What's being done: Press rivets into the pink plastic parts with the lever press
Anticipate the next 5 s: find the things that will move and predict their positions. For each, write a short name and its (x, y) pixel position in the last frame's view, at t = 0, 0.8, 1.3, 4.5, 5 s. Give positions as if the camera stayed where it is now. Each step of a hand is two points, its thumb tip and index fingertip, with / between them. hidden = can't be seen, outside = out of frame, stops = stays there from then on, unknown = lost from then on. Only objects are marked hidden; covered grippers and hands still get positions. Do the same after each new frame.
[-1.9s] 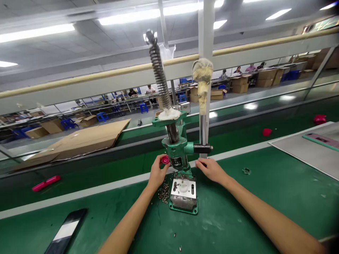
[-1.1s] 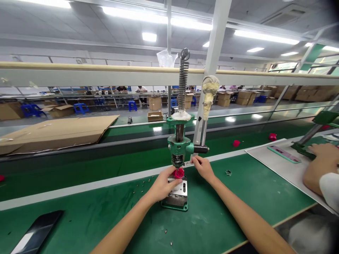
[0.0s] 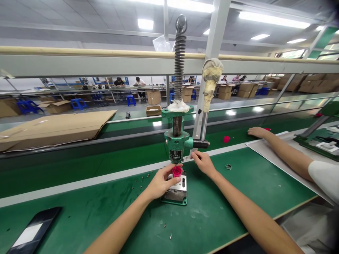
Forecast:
round pink plastic part: (177, 171) (144, 186) (133, 151) hidden (82, 176)
round pink plastic part: (226, 139) (226, 139) hidden hidden (178, 169)
left hand: (181, 178)/(182, 166) (182, 179)/(180, 170) (144, 154)/(144, 148) unknown
right hand: (191, 153)/(192, 159) (237, 99)/(237, 92) (213, 55)/(205, 64) unknown

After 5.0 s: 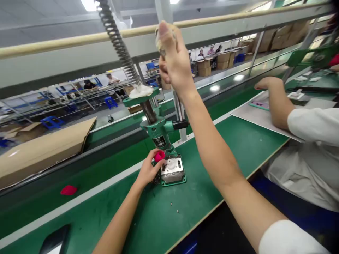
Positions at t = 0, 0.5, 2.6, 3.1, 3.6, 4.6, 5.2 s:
round pink plastic part: (159, 156) (165, 159) (132, 157) outside stops
round pink plastic part: hidden hidden hidden hidden (152, 149) (155, 158) (154, 162)
left hand: (163, 159)/(161, 150) (174, 162)/(173, 153) (144, 153)/(140, 148) unknown
right hand: (158, 24)/(157, 29) (160, 17)/(160, 26) outside/(156, 35) outside/(157, 37) outside/(156, 36) outside/(157, 36) outside/(158, 36)

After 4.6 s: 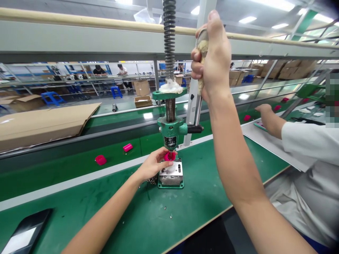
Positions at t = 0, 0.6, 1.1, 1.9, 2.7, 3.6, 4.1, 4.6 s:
press lever with taped handle: (201, 76) (203, 78) (208, 177) (228, 121) (201, 87) (202, 79) stops
round pink plastic part: (169, 156) (169, 159) (157, 166) (155, 166) (131, 152) (110, 157) stops
round pink plastic part: hidden (206, 132) (206, 132) (206, 132) (206, 132) (206, 132) (148, 142) (143, 149)
left hand: (175, 163)/(175, 154) (176, 164)/(173, 156) (175, 168)/(176, 162) (177, 166)/(175, 159) (138, 152)/(134, 146) unknown
right hand: outside/(200, 38) outside/(201, 37) (200, 222)/(204, 227) (254, 115)/(224, 104) (207, 20)/(202, 38) outside/(199, 40) (211, 17)/(203, 42) (217, 6)/(203, 37)

